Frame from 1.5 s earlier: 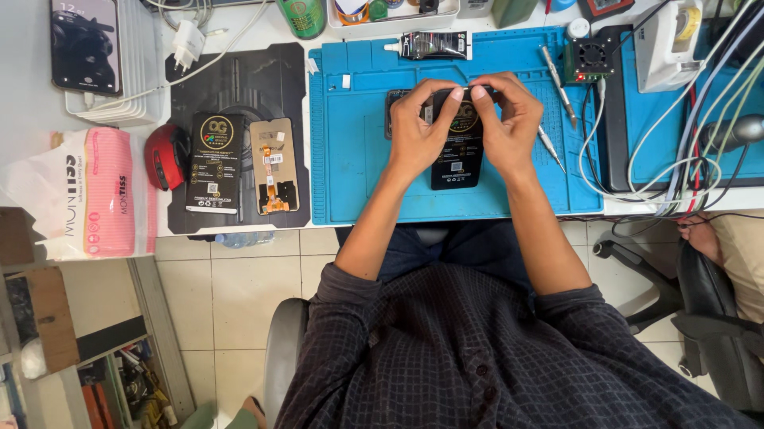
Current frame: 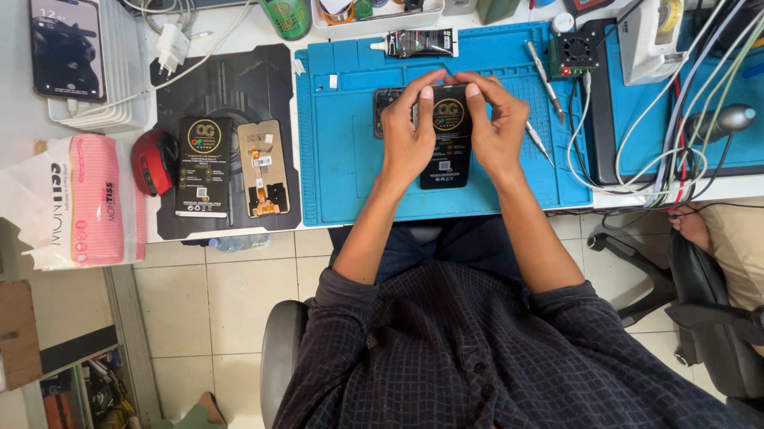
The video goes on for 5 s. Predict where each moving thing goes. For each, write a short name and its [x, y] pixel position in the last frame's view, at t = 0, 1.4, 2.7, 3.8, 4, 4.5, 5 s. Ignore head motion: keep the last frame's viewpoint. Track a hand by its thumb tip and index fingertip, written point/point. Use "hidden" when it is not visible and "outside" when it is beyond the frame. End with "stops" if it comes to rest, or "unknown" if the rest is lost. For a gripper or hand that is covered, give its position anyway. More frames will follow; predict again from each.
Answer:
left hand: [433, 88]/[443, 72] [426, 130]/[424, 75] [422, 200]/[418, 78] [428, 129]/[426, 83] [427, 115]/[427, 84] [425, 91]/[427, 87] [439, 91]/[429, 90]
right hand: [466, 88]/[457, 75] [463, 112]/[458, 71] [463, 192]/[471, 75] [465, 147]/[508, 41] [466, 126]/[518, 23] [471, 85]/[506, 8] [457, 87]/[498, 12]

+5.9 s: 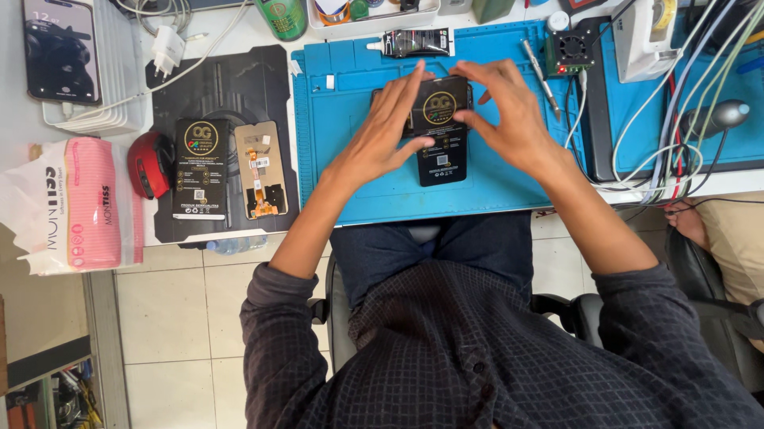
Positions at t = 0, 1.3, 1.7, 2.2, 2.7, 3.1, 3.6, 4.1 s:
left hand: [436, 149]/[422, 61] [431, 189]/[430, 77] [429, 195]/[429, 80] [429, 192]/[426, 81] [442, 188]/[435, 80] [438, 190]/[433, 82] [430, 191]/[426, 85] [430, 144]/[434, 79]
right hand: [457, 116]/[462, 57] [454, 182]/[465, 78] [450, 186]/[465, 81] [455, 184]/[470, 80] [453, 186]/[470, 81] [454, 184]/[474, 81] [456, 181]/[468, 84] [464, 136]/[471, 77]

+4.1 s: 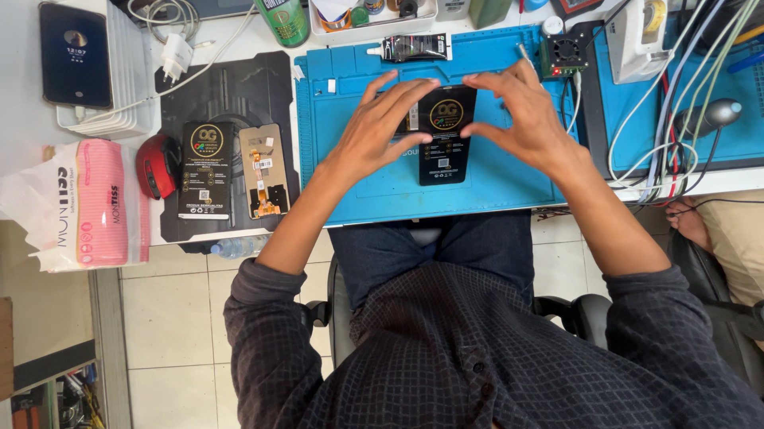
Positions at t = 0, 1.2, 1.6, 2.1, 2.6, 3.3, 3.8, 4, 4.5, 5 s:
left hand: [430, 144]/[433, 80] [431, 96]/[427, 81] [430, 100]/[425, 84] [422, 160]/[429, 85] [421, 196]/[428, 90] [417, 114]/[403, 67] [415, 119]/[404, 76] [416, 117]/[405, 76] [422, 114]/[413, 75] [424, 118]/[404, 70]
right hand: [463, 136]/[469, 77] [444, 94]/[460, 85] [452, 96]/[456, 75] [458, 152]/[451, 91] [459, 185]/[476, 82] [435, 159]/[466, 72] [431, 161]/[479, 71] [428, 143]/[484, 60] [436, 142]/[479, 65] [436, 157]/[469, 68]

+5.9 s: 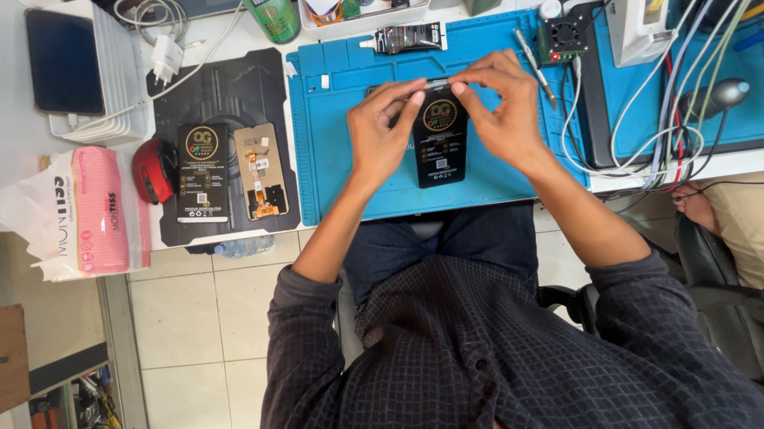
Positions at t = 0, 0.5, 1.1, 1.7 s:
left hand: [421, 96]/[425, 79] [428, 162]/[415, 89] [430, 197]/[425, 99] [467, 160]/[417, 87]
right hand: [454, 89]/[452, 80] [458, 158]/[457, 82] [449, 186]/[467, 79] [458, 177]/[462, 87]

